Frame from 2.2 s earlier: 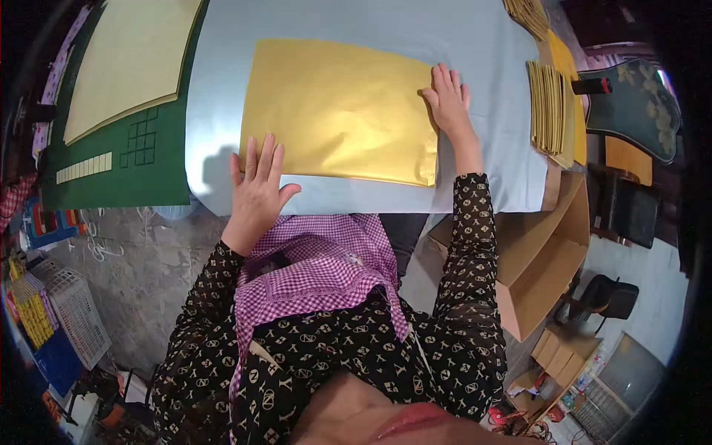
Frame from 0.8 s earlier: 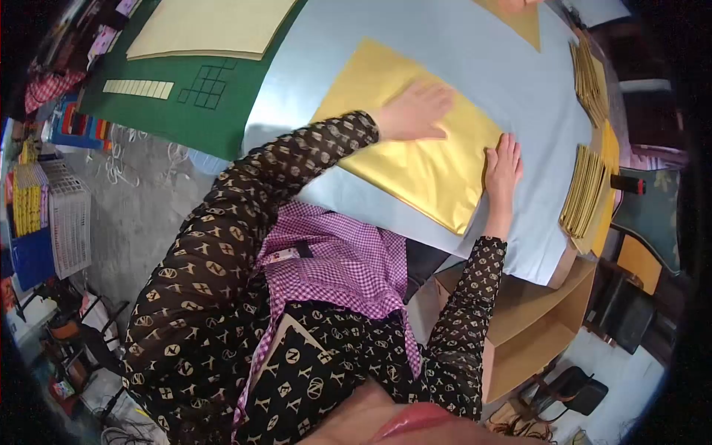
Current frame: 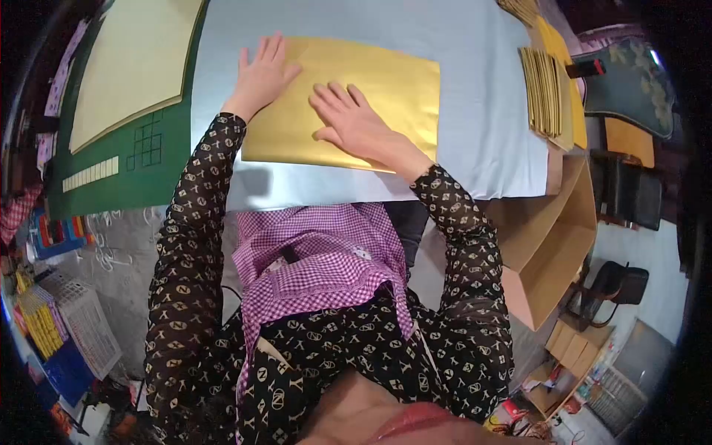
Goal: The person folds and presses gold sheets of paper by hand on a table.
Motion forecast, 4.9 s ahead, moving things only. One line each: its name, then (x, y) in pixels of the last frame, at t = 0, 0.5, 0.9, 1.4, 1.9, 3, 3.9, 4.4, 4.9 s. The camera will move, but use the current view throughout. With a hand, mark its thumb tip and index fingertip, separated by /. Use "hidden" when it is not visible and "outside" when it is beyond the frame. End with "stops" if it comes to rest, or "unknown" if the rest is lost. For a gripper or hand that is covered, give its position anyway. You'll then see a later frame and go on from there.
folded gold paper sheet: (347, 102) (347, 102) (347, 102) (349, 106) (352, 97) (342, 97) (350, 101) (353, 97) (356, 88)
right hand: (317, 134)/(313, 97) (418, 94)/(428, 70) (421, 164)/(430, 134) (420, 192)/(427, 166) (416, 181)/(419, 165) (398, 176)/(393, 157) (299, 187)/(307, 149) (404, 183)/(428, 157) (385, 201)/(404, 174)

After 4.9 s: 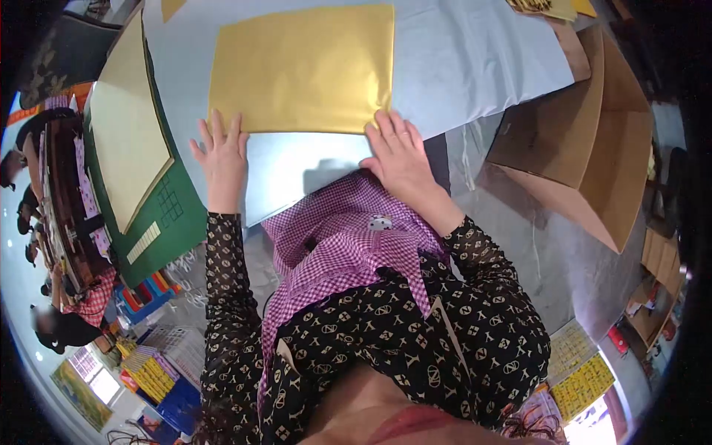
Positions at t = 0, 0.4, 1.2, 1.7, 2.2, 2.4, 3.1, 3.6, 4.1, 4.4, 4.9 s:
folded gold paper sheet: (303, 69) (283, 65) (287, 80) (268, 68) (275, 63) (276, 61) (276, 66) (280, 76) (283, 75) (293, 77) (287, 76)
left hand: (245, 134)/(236, 114) (277, 139)/(271, 117) (278, 157)/(265, 136) (285, 153)/(262, 131) (231, 97)/(212, 82) (217, 82)/(199, 71) (241, 97)/(220, 84) (239, 109)/(230, 91) (228, 94)/(215, 76) (217, 69)/(203, 57) (213, 64)/(202, 52)
right hand: (366, 161)/(371, 127) (302, 197)/(293, 161) (358, 105)/(361, 70) unknown

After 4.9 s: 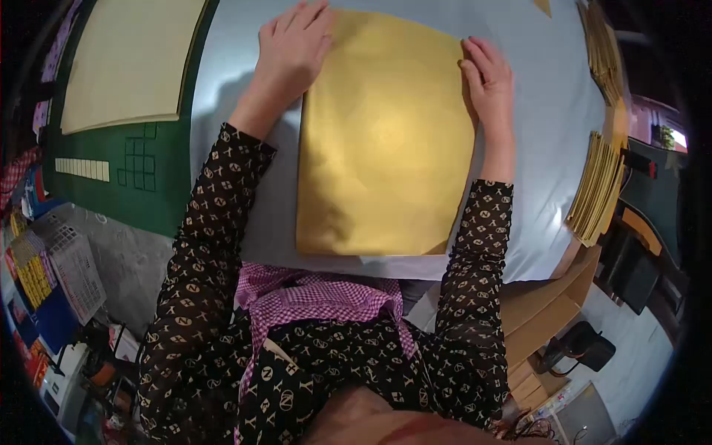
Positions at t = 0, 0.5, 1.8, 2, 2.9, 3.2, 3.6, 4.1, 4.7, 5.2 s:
left hand: (332, 40)/(336, 9) (327, 37)/(329, 10) (307, 168)/(318, 133) (312, 173)/(321, 136) (306, 167)/(315, 135) (307, 172)/(319, 142) (309, 177)/(317, 143) (321, 182)/(316, 146) (322, 191)/(312, 151) (325, 190)/(311, 149)
right hand: (465, 60)/(466, 43) (463, 66)/(468, 42) (441, 220)/(454, 191) (444, 223)/(457, 193) (553, 265)/(561, 254) (589, 264)/(590, 255) (594, 226)/(594, 223) (607, 233)/(612, 231) (380, 241)/(379, 200) (394, 179)/(394, 140)

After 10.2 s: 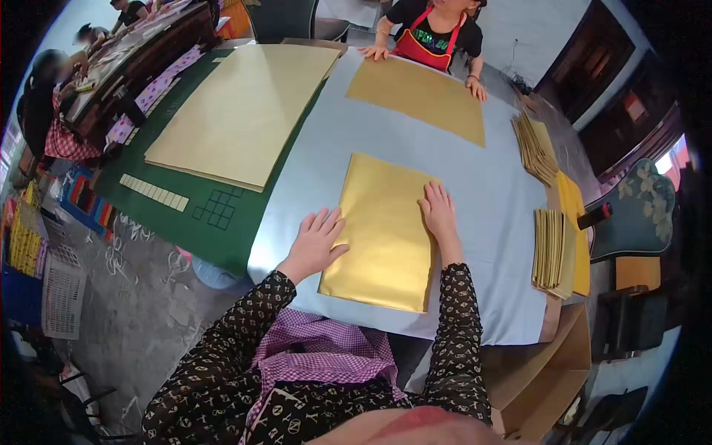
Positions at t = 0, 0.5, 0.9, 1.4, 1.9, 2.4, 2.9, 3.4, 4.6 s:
right hand: (421, 200)/(428, 185) (420, 199)/(426, 183) (477, 179)/(482, 163) (624, 198)/(619, 189) (441, 186)/(439, 180) (344, 219)/(344, 199) (381, 212)/(382, 191) (391, 216)/(393, 197) (387, 213)/(388, 193)

